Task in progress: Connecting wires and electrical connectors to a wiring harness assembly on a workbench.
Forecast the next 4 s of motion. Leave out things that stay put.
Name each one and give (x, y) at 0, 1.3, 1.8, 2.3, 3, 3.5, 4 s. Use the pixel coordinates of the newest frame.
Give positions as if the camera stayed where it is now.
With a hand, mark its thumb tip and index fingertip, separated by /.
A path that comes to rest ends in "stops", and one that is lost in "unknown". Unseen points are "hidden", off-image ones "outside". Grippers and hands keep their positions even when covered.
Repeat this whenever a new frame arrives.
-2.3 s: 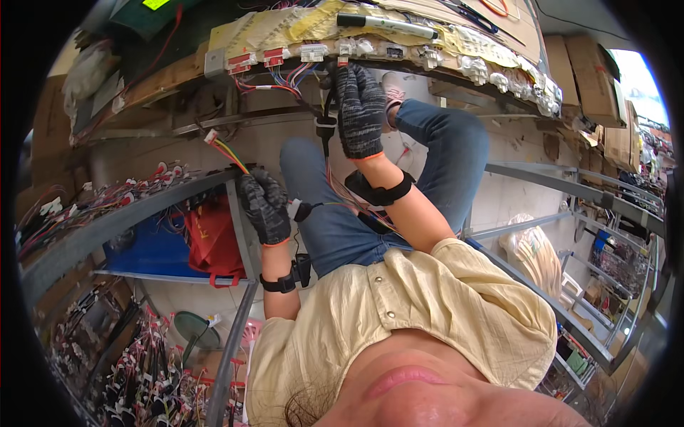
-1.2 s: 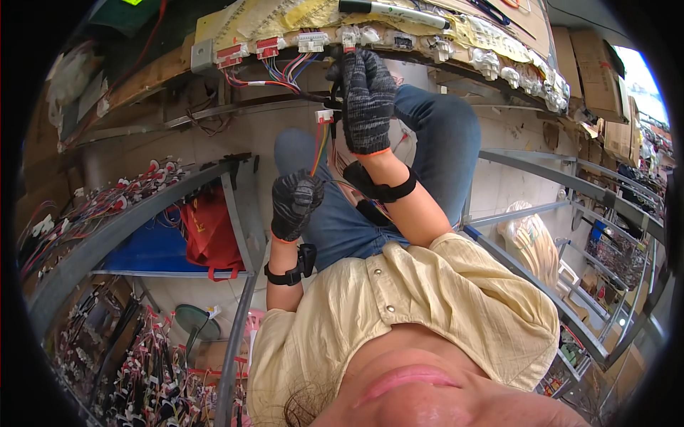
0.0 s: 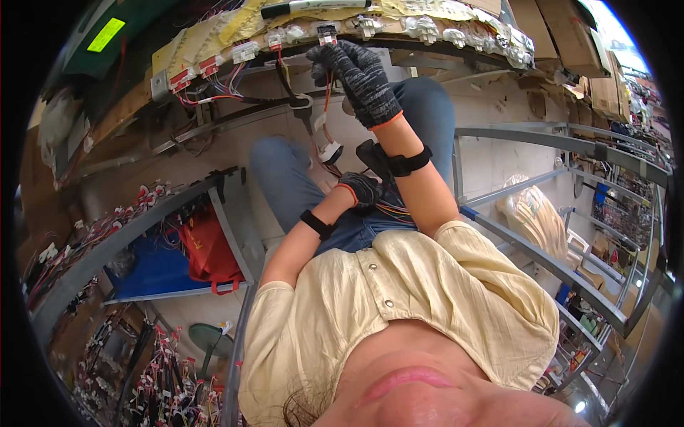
multicolored wiring harness with white connectors: (328, 43) (313, 36) (343, 147) (348, 153) (334, 110) (333, 114) (384, 145)
small red connector locking clip: (329, 44) hidden hidden hidden (332, 113) (355, 129) (382, 150)
left hand: (378, 188)/(375, 185) (383, 217)/(376, 194) (337, 154)/(325, 145) (344, 163)/(343, 152) (329, 120)/(328, 109) (323, 129)/(335, 133) (386, 155)/(374, 132)
right hand: (327, 48)/(311, 56) (312, 50)/(300, 56) (354, 161)/(343, 152) (489, 38)/(485, 19) outside (528, 32)/(532, 16) (429, 191)/(442, 170)

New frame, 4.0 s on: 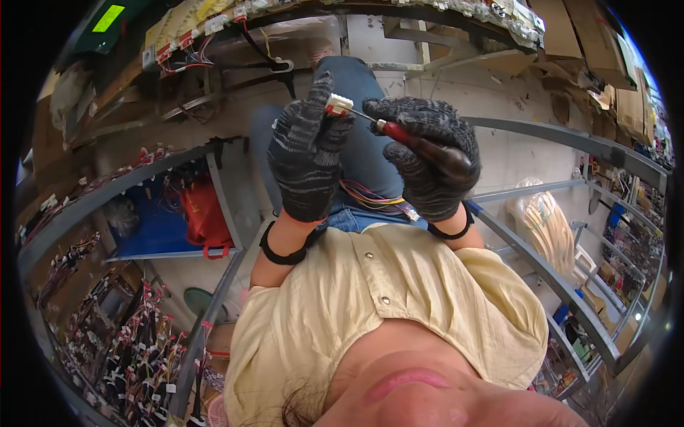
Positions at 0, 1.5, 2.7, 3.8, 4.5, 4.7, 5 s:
multicolored wiring harness with white connectors: (339, 105) (357, 117) (386, 116) (410, 88) (430, 88) (427, 88) (396, 104)
awl with dark red handle: (415, 143) (434, 149) (422, 105) (448, 90) (464, 93) (462, 93) (438, 106)
small red connector locking clip: (337, 110) (351, 122) (388, 120) hidden hidden hidden hidden
left hand: (343, 117)/(327, 90) (361, 131)/(354, 94) (390, 138)/(382, 111) (377, 104)/(378, 99) outside (360, 12)/outside (379, 104)/(380, 93)
right hand: (378, 155)/(390, 129) (407, 159)/(413, 146) (399, 116)/(404, 95) (422, 86)/(428, 75) (441, 89)/(452, 75) (434, 91)/(448, 76) (405, 118)/(423, 89)

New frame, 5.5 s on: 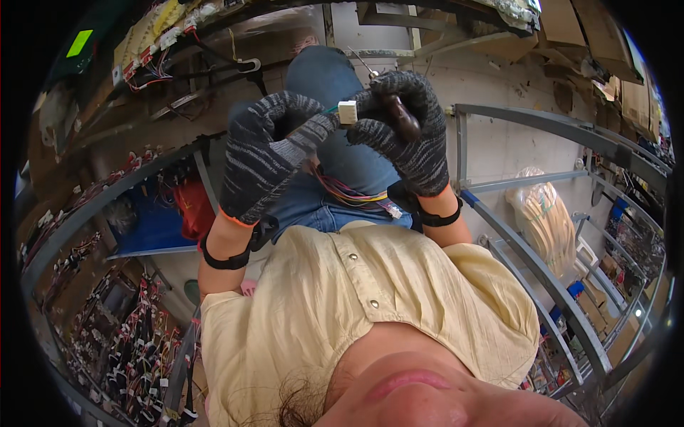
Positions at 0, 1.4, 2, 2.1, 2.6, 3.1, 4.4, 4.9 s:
multicolored wiring harness with white connectors: (347, 112) (351, 112) (352, 114) (352, 115) (353, 116) (345, 107) (313, 94) (311, 104)
awl with dark red handle: (395, 109) (392, 97) (388, 105) (386, 104) (383, 95) hidden hidden hidden
left hand: (326, 126)/(319, 117) (329, 116)/(329, 119) (333, 121)/(329, 125) (333, 122)/(328, 125) (333, 122)/(327, 124) (328, 110)/(327, 102) (303, 97)/(297, 87) (297, 106)/(292, 99)
right hand: (357, 132)/(375, 90) (389, 104)/(373, 75) (369, 121)/(362, 85) (369, 119)/(362, 86) (388, 97)/(362, 83) (358, 103)/(350, 94) (357, 78)/(355, 73) (338, 99)/(344, 96)

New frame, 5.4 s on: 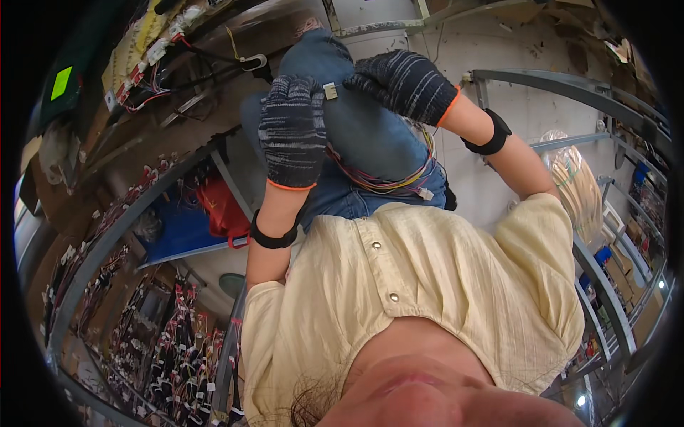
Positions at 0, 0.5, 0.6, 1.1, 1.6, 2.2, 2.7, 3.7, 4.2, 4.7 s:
multicolored wiring harness with white connectors: (330, 91) (325, 91) (325, 93) (317, 97) (315, 99) (306, 104) (311, 91) (339, 158) (352, 64) (331, 117)
awl with dark red handle: hidden hidden hidden hidden hidden hidden hidden (369, 128) (400, 64) (370, 110)
left hand: (316, 93)/(312, 84) (313, 93)/(310, 86) (312, 96)/(310, 90) (309, 97)/(306, 101) (307, 102)/(299, 95) (311, 105)/(308, 97) (298, 98)/(297, 97) (333, 153)/(326, 155) (253, 108)/(243, 88) (312, 127)/(303, 113)
right hand: (356, 83)/(358, 75) (351, 79)/(350, 74) (359, 83)/(347, 78) (349, 84)/(349, 82) (332, 80)/(332, 75) (292, 86)/(287, 77) (301, 79)/(306, 75) (351, 154)/(349, 141) (358, 69)/(345, 61) (342, 125)/(333, 105)

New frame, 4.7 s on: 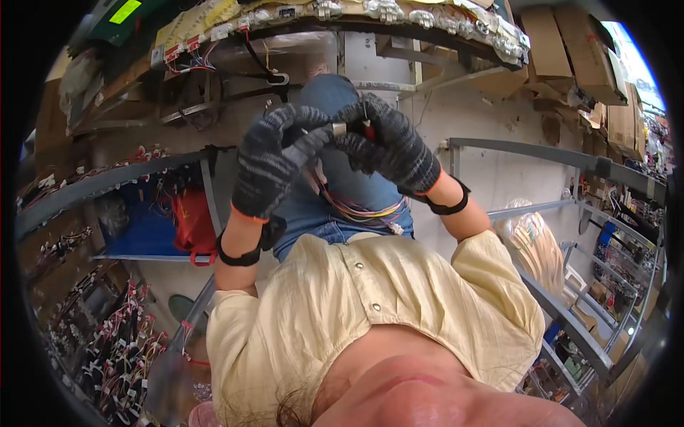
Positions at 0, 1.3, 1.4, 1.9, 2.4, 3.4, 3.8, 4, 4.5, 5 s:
multicolored wiring harness with white connectors: (339, 129) (337, 115) (340, 115) (346, 118) (347, 123) (349, 123) (357, 121) (353, 126) (368, 112) (366, 110)
awl with dark red handle: (370, 131) (369, 108) (364, 116) (380, 116) (383, 121) (385, 126) (395, 120) (392, 127) (408, 110) (403, 108)
left hand: (323, 133)/(319, 120) (325, 121)/(324, 113) (325, 124)/(325, 116) (321, 133)/(316, 123) (322, 130)/(317, 117) (334, 130)/(329, 114) (337, 137)/(333, 122) (337, 130)/(336, 118) (287, 137)/(275, 122) (316, 114)/(315, 103)
right hand: (345, 139)/(343, 122) (352, 116)/(348, 100) (348, 124)/(340, 105) (348, 131)/(341, 106) (351, 138)/(343, 109) (354, 136)/(344, 113) (363, 134)/(354, 109) (358, 139)/(347, 115) (374, 124)/(363, 102) (371, 118)/(359, 101)

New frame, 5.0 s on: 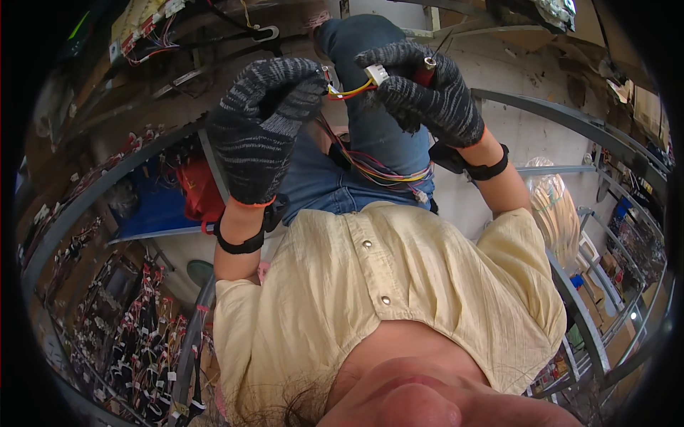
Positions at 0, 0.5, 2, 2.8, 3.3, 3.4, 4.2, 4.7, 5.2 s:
multicolored wiring harness with white connectors: (376, 75) (375, 76) (360, 89) (324, 110) (224, 111) (222, 107) (269, 127) (270, 121) (275, 117)
awl with dark red handle: (426, 70) (429, 80) (413, 94) hidden hidden hidden hidden hidden hidden
small red connector locking clip: hidden hidden hidden hidden outside outside (271, 128) (274, 120) (278, 116)
left hand: (307, 86)/(305, 71) (318, 90)/(326, 74) (337, 93)/(334, 74) (340, 121)/(319, 84) (217, 117)/(217, 92) (221, 116)/(229, 97) (263, 145)/(247, 123) (264, 140)/(260, 117) (267, 134)/(264, 111)
right hand: (383, 85)/(365, 61) (384, 94)/(372, 63) (366, 110)/(354, 78) outside outside unknown

